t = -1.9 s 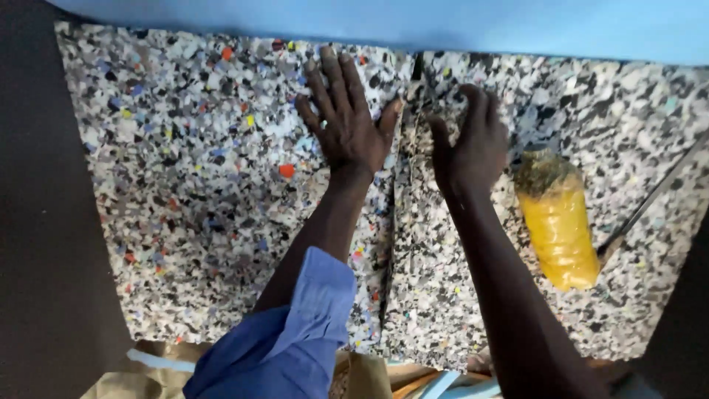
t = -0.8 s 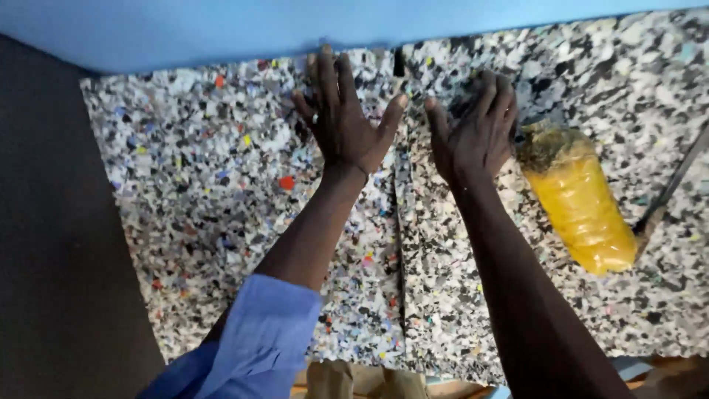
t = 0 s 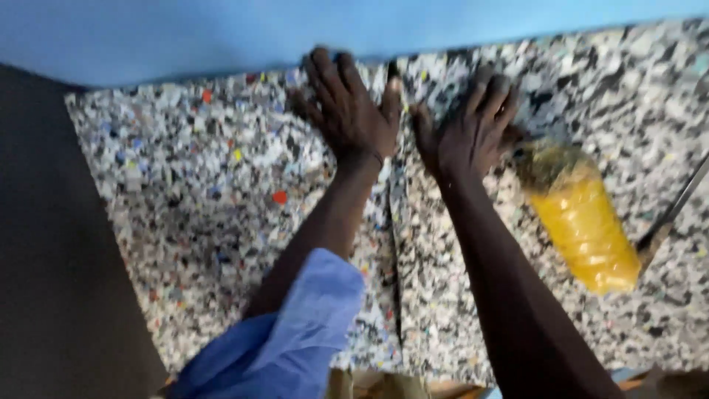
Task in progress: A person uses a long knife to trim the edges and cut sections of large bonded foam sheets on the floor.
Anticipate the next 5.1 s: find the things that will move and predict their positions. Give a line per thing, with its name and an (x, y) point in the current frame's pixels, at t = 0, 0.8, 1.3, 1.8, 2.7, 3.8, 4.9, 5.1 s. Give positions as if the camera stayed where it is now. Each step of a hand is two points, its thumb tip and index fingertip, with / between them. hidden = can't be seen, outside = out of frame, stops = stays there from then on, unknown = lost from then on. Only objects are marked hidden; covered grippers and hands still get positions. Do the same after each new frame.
left hand: (393, 82)/(344, 52) (383, 97)/(345, 52) (416, 175)/(356, 113) (388, 172)/(374, 149) (383, 210)/(366, 148) (390, 215)/(360, 149) (396, 179)/(336, 125) (399, 235)/(348, 181)
right hand: (418, 104)/(491, 69) (396, 116)/(474, 80) (395, 276)/(414, 244) (394, 249)/(401, 227) (413, 225)/(421, 229) (409, 219)/(412, 230) (411, 233)/(425, 224) (403, 283)/(416, 284)

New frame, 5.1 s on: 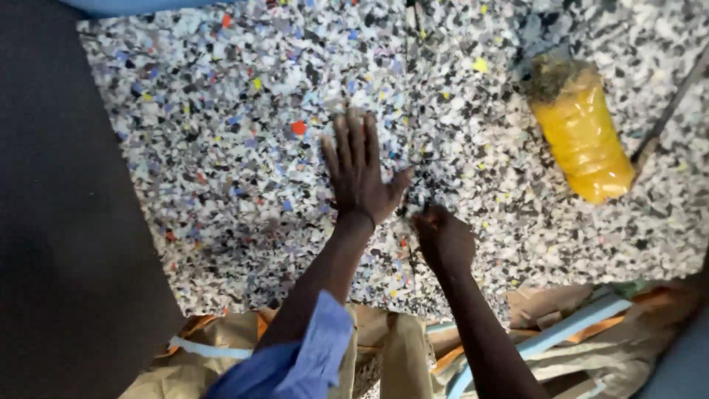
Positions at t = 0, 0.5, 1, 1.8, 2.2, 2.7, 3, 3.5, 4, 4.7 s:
left hand: (414, 162)/(366, 111) (419, 175)/(390, 113) (414, 95)/(423, 83) (396, 110)/(390, 67) (399, 109)/(395, 63) (412, 112)/(388, 68) (425, 117)/(388, 68) (424, 69)/(420, 42) (417, 66)/(412, 42) (428, 219)/(429, 202)
right hand: (416, 216)/(426, 220) (417, 206)/(429, 181) (420, 197)/(416, 188) (434, 126)/(454, 78) (430, 120)/(453, 73) (436, 114)/(449, 74) (431, 118)/(454, 74) (437, 63)/(450, 19) (432, 63)/(450, 16) (427, 232)/(429, 229)

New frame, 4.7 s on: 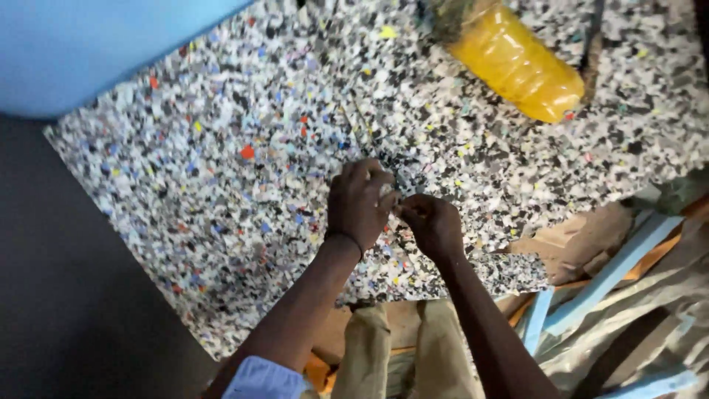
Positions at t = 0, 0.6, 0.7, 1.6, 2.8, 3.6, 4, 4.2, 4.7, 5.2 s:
left hand: (395, 192)/(388, 176) (387, 194)/(383, 186) (390, 190)/(389, 179) (400, 191)/(391, 166) (376, 218)/(376, 223) (393, 232)/(384, 233) (395, 212)/(386, 215) (397, 217)/(385, 218) (372, 190)/(357, 163) (387, 220)/(364, 194)
right hand: (399, 206)/(402, 202) (415, 166)/(456, 128) (418, 163)/(453, 130) (413, 230)/(485, 187) (423, 223)/(428, 216) (427, 225)/(434, 217) (411, 216)/(415, 216) (415, 218)/(419, 213) (399, 171)/(394, 147) (415, 216)/(425, 206)

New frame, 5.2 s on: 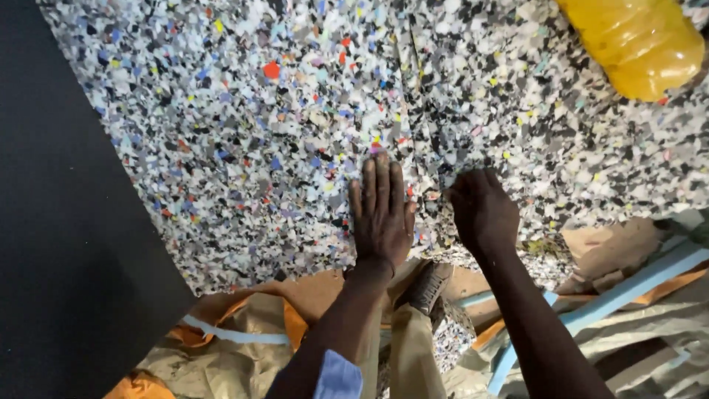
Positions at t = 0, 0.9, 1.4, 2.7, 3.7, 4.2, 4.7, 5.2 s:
left hand: (414, 193)/(396, 158) (422, 131)/(410, 127) (415, 125)/(414, 91) (416, 75)/(399, 63) (401, 107)/(389, 110) (410, 94)/(391, 95) (426, 88)/(392, 95) (401, 62)/(387, 79)
right hand: (445, 196)/(458, 187) (442, 135)/(466, 130) (437, 101)/(468, 113) (425, 95)/(489, 26) (429, 114)/(453, 104) (429, 107)/(442, 97) (434, 109)/(448, 98) (418, 56)/(415, 7)

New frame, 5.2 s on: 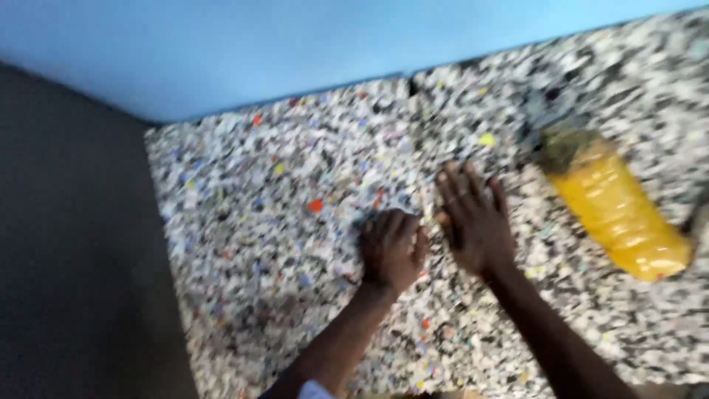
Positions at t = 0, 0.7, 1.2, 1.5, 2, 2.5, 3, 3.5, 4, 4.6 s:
long knife: (700, 222) (700, 222) (700, 222) (700, 222) (700, 222) (700, 222) (700, 222) (700, 222) (700, 222) outside
left hand: (428, 221)/(415, 230) (426, 125)/(416, 96) (427, 126)/(416, 93) (453, 181)/(419, 138) (448, 229)/(433, 189) (473, 278)/(445, 235) outside (406, 363)/(392, 362) (460, 385)/(433, 389) outside
right hand: (442, 212)/(442, 175) (432, 213)/(439, 173) (436, 215)/(440, 175) (439, 250)/(446, 213) (444, 323)/(451, 289) outside (680, 281)/outside (603, 377)/(619, 364) outside (693, 278)/outside

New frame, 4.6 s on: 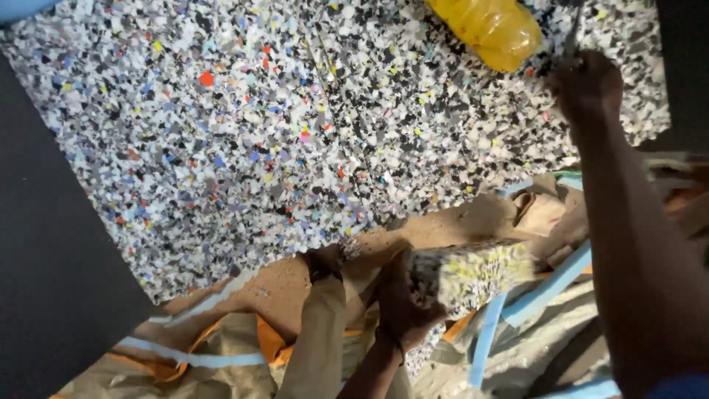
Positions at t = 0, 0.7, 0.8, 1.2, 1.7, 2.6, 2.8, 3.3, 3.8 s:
long knife: (574, 33) (477, 95) (465, 103) (416, 135) stops
long speckled foam offcut strip: (471, 275) (602, 315) (600, 304) (490, 227) (490, 227) (490, 227) (490, 227) (490, 227) hidden
small speckled foam scrap: (349, 249) (349, 249) (349, 249) (356, 262) (362, 272) (373, 254) (366, 248) (227, 11) outside
left hand: (444, 304)/(422, 253) (581, 341)/(571, 242) (528, 293)/(509, 225) (391, 263)/(383, 250) (361, 281)/(357, 278) (363, 257)/(363, 259) (358, 232)/(350, 251) (260, 60)/(284, 89) (270, 27)/outside
right hand: (553, 68)/(576, 63) (600, 290)/(582, 274) (577, 265)/(557, 253) (425, 182)/(437, 171) (424, 229)/(443, 223) (377, 258)/(388, 241) (366, 253)/(382, 225) (240, 24)/(256, 11) outside

